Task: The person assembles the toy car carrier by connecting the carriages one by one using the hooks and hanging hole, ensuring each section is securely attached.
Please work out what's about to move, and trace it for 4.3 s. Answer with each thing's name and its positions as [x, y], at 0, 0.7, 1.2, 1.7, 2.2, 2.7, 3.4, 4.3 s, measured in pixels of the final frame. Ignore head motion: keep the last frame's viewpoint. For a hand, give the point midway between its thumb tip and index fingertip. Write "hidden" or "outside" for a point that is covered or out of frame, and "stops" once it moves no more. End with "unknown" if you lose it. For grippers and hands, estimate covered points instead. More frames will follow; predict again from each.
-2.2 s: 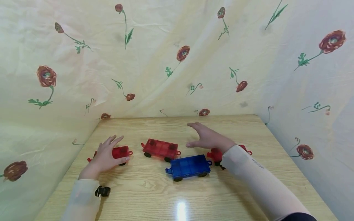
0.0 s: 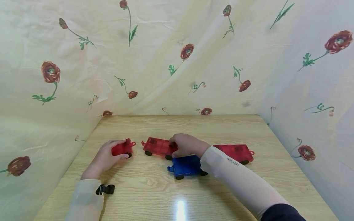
left hand: [133, 148] [137, 149] [139, 149] [138, 151] [137, 151] [137, 151] [138, 147] [157, 148]
right hand: [176, 150] [175, 151] [174, 151] [174, 151] [173, 152] [173, 152] [181, 151] [197, 162]

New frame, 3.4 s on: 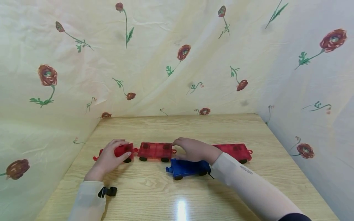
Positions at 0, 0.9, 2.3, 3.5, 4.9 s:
red toy carriage: [155, 151] [156, 151] [153, 158] [154, 157] [156, 159]
blue toy carriage: [189, 168] [189, 166] [194, 169] [197, 164] [197, 163]
left hand: [136, 148] [155, 149] [161, 160] [162, 160] [164, 163]
right hand: [179, 152] [195, 162] [204, 170] [206, 166] [205, 167]

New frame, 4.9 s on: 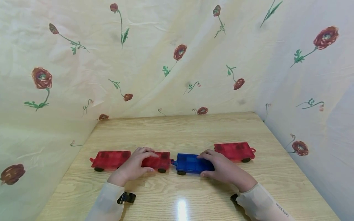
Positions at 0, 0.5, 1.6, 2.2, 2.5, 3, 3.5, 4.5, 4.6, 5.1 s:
blue toy carriage: [195, 163] [192, 162] [188, 161] [189, 161] [189, 161] [189, 161] [191, 161] [192, 156] stops
left hand: [162, 164] [159, 163] [158, 162] [174, 156] [184, 155] [195, 159] [202, 163] [203, 157] stops
right hand: [204, 166] [205, 165] [206, 163] [223, 152] [229, 150] [231, 151] [230, 154] stops

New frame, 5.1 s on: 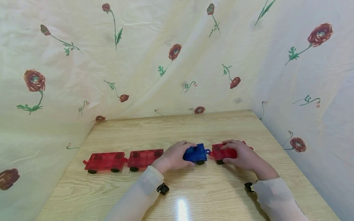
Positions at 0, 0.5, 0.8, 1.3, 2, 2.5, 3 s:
left hand: [202, 154] [203, 154] [203, 155] [202, 155] [202, 156] [197, 156] [177, 157]

